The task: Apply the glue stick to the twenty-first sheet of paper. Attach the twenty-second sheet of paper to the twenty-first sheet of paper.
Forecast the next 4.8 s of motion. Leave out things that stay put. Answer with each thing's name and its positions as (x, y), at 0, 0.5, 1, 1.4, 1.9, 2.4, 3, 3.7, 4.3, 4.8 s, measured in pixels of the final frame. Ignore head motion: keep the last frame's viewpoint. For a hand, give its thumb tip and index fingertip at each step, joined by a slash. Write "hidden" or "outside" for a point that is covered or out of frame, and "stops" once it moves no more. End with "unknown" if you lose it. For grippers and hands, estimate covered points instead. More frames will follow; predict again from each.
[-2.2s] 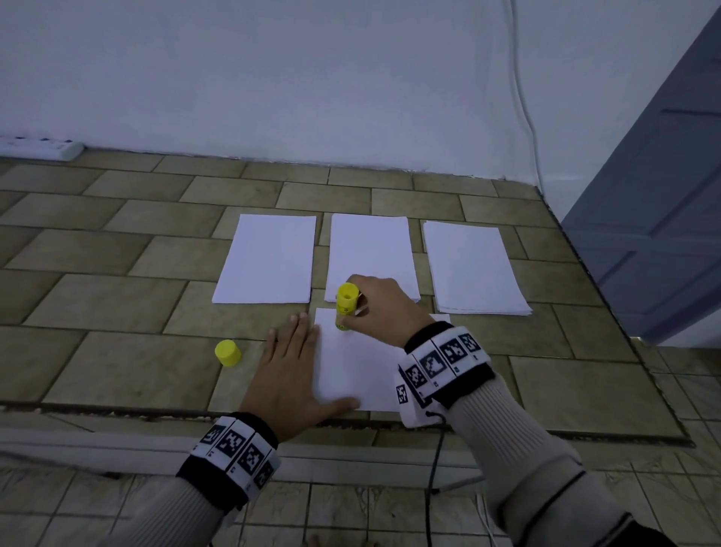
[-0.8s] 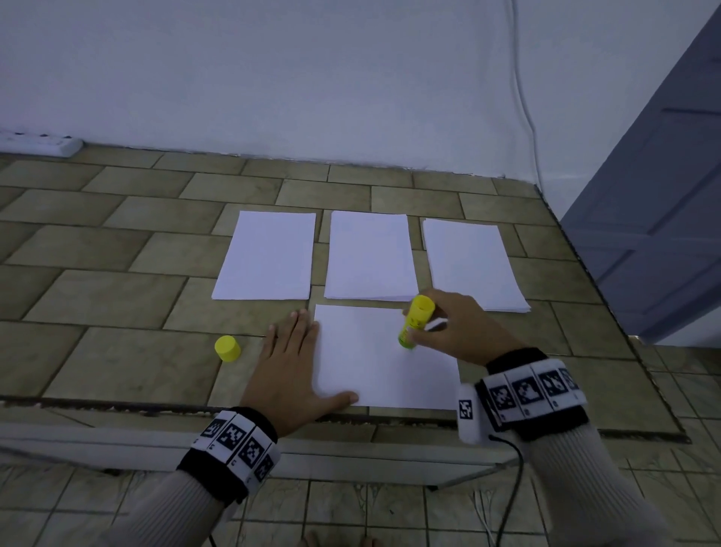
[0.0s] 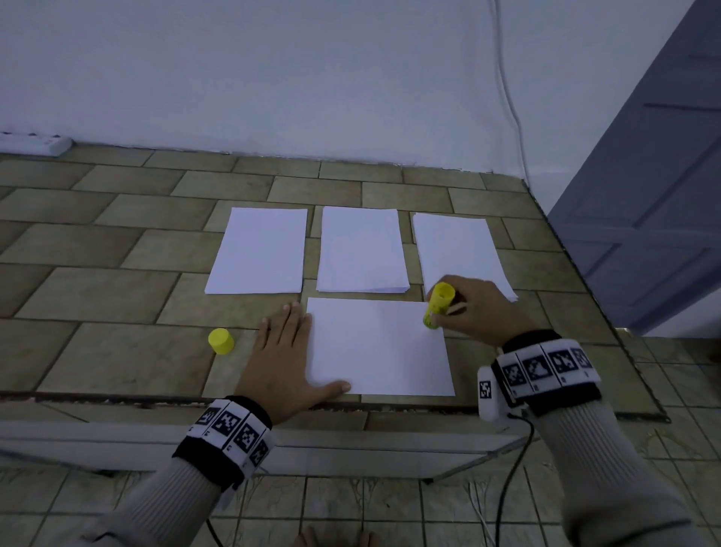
yellow glue stick: (438, 305) (456, 300) (509, 291) (519, 298) stops
blank white paper sheet: (461, 255) (461, 255) (461, 255) (461, 255) (461, 255) (457, 250) (399, 229) (371, 295) (377, 333) (375, 340)
left hand: (349, 382)/(308, 313) (348, 382)/(307, 312) (348, 382)/(307, 312) (349, 385)/(306, 313) (348, 382)/(304, 313) (348, 382)/(304, 312) (300, 303)/(301, 282) (309, 325)/(323, 304) (322, 341)/(328, 323) (320, 353)/(323, 335)
right hand: (432, 317)/(433, 306) (448, 306)/(457, 286) (494, 299)/(513, 286) (505, 308)/(530, 293) (437, 301)/(445, 299) (432, 287)/(451, 281) (411, 279)/(412, 252) (428, 335)/(420, 297) (435, 352)/(431, 332) (438, 358)/(431, 339)

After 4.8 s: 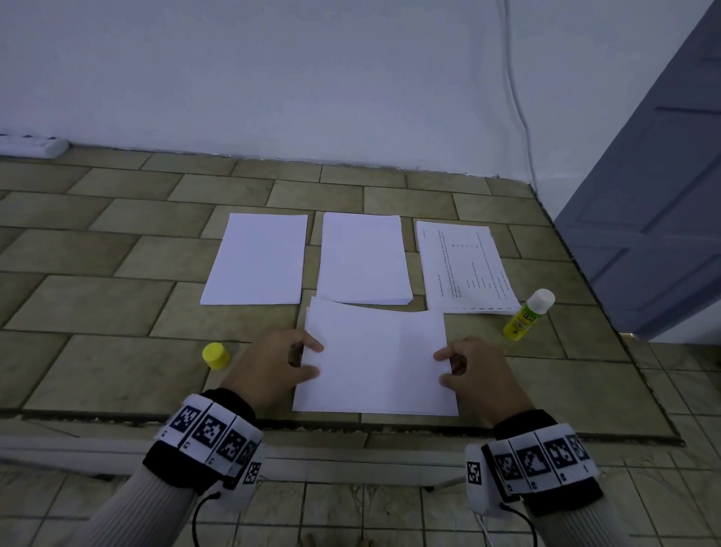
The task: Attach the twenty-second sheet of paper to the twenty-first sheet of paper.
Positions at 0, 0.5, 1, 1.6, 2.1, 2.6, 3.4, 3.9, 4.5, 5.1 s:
left hand: (319, 369)/(322, 351) (318, 371)/(320, 352) (317, 373)/(319, 353) (340, 345)/(325, 317) (334, 350)/(309, 332) (338, 351)/(313, 320) (341, 355)/(313, 322) (348, 362)/(311, 315) (347, 363)/(310, 318) (349, 363)/(310, 309)
right hand: (441, 375)/(434, 354) (442, 378)/(436, 357) (442, 377)/(434, 356) (397, 355)/(405, 330) (324, 364)/(339, 320) (391, 350)/(416, 313) (418, 347)/(431, 320) (404, 335)/(401, 310) (408, 322)/(404, 312) (424, 312)/(418, 314)

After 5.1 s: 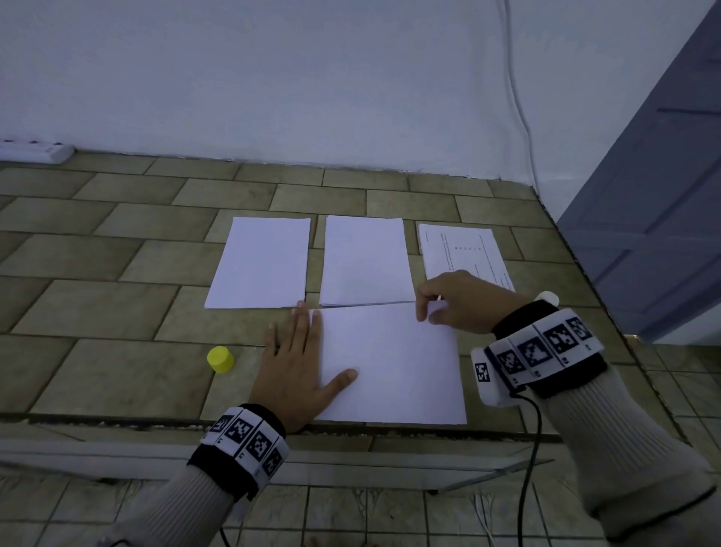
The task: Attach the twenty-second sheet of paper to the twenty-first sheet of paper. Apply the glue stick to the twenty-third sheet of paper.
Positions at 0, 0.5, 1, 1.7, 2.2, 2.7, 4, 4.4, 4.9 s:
yellow glue stick: (546, 299) (546, 299) (546, 299) (546, 299) (537, 309) (531, 316) (525, 313) (498, 309) (410, 304)
blank white paper sheet: (386, 363) (386, 250) (368, 262) stops
blank white paper sheet: (261, 263) (261, 263) (261, 263) (261, 263) (261, 263) (261, 258) (396, 360) (394, 361) (390, 367)
left hand: (353, 366)/(314, 313) (353, 368)/(311, 315) (354, 370)/(321, 318) (354, 369)/(322, 320) (352, 352)/(331, 305) (299, 290)/(267, 278) (342, 400)/(370, 362) (359, 374)/(345, 331) (343, 385)/(329, 330)
right hand: (428, 315)/(422, 317) (432, 262)/(432, 249) (410, 283)/(409, 276) (398, 293)/(407, 274) (480, 250)/(488, 238) (504, 309)/(540, 311) (513, 323)/(530, 315) (486, 320)/(496, 302) (403, 312)/(413, 296)

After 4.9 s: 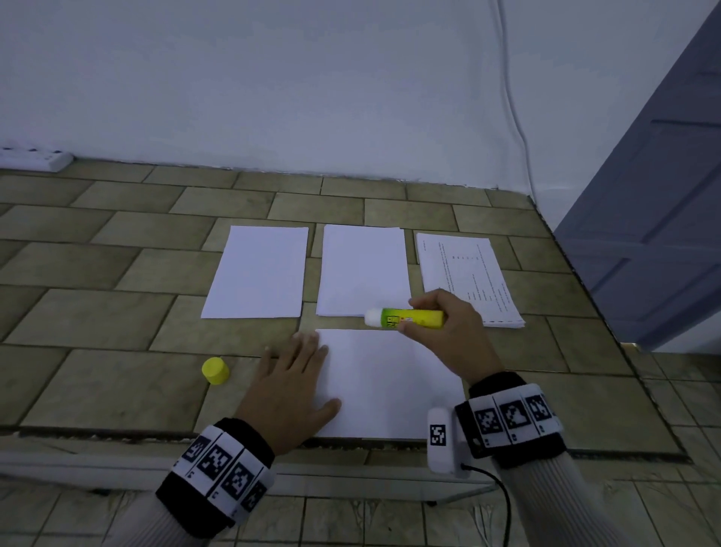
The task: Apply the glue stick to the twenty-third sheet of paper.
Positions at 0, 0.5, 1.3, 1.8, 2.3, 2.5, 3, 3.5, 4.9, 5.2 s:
yellow glue stick: (406, 319) (340, 313) (411, 314) (437, 317) (324, 346) (345, 346) (456, 344) (354, 373) (435, 386) (334, 389)
left hand: (339, 398)/(325, 341) (341, 399)/(324, 348) (340, 400)/(323, 345) (340, 399)/(321, 344) (341, 395)/(324, 338) (340, 395)/(320, 340) (338, 395)/(318, 341) (349, 418)/(318, 340) stops
right hand: (399, 323)/(410, 307) (332, 323)/(338, 310) (404, 323)/(413, 322) (426, 326)/(434, 322) (316, 360)/(321, 342) (335, 358)/(341, 341) (449, 347)/(456, 351) (345, 386)/(347, 370) (423, 402)/(422, 380) (328, 407)/(326, 381)

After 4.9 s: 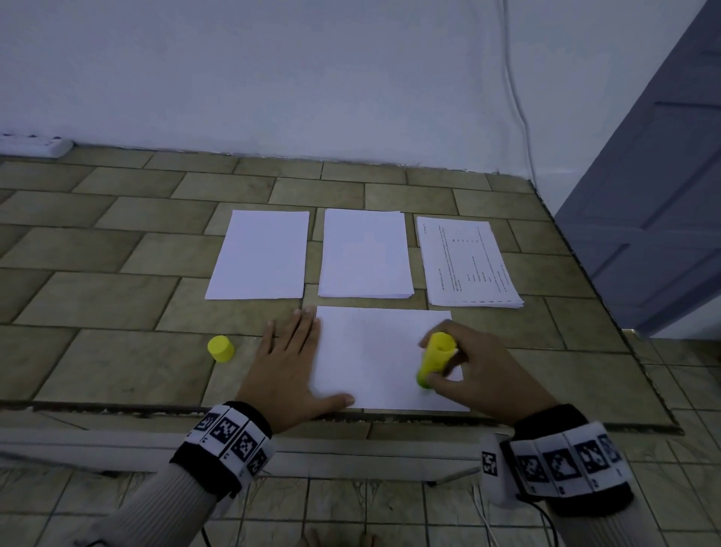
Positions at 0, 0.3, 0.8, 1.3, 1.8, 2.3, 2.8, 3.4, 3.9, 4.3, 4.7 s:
yellow glue stick: (435, 360) (336, 362) (320, 331) (341, 300) (387, 367) (389, 292) (443, 336) (455, 348) (446, 293) (473, 332) (513, 303)
right hand: (423, 375)/(422, 355) (331, 380)/(329, 357) (319, 348)/(313, 326) (340, 315)/(344, 298) (381, 386)/(376, 365) (388, 308)/(388, 301) (435, 353)/(432, 337) (445, 367)/(440, 344) (435, 306)/(441, 287) (464, 340)/(473, 327) (500, 312)/(521, 298)

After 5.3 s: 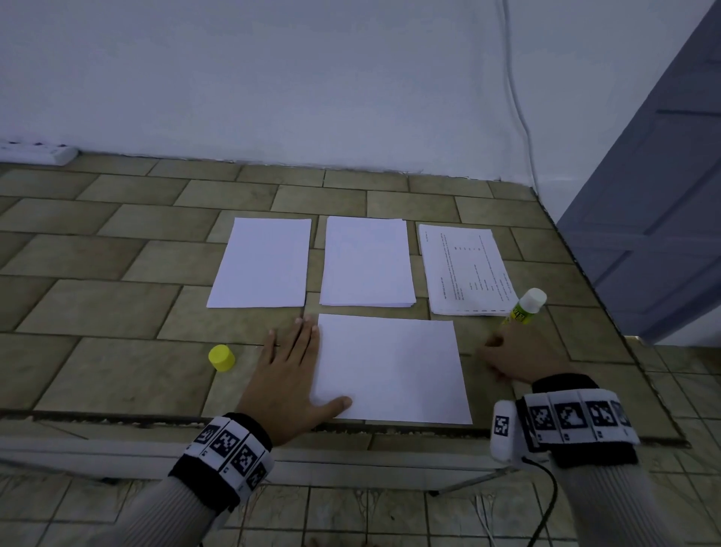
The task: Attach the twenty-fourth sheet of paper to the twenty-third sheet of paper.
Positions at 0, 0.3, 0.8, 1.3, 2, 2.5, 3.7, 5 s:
printed white paper sheet: (467, 270) (467, 270) (463, 262) (407, 239) (374, 325) (386, 348) (391, 364) (395, 366)
left hand: (349, 394)/(313, 331) (349, 393)/(315, 329) (348, 391)/(316, 328) (293, 306)/(301, 290) (310, 337)/(322, 313) (323, 351)/(330, 324) (329, 370)/(334, 350) (360, 354)/(337, 311)
right hand: (478, 349)/(488, 361) (438, 300)/(443, 287) (450, 293)/(453, 287) (420, 293)/(417, 268) (437, 354)/(429, 319) (453, 364)/(448, 342) (456, 386)/(448, 362) (438, 365)/(439, 347)

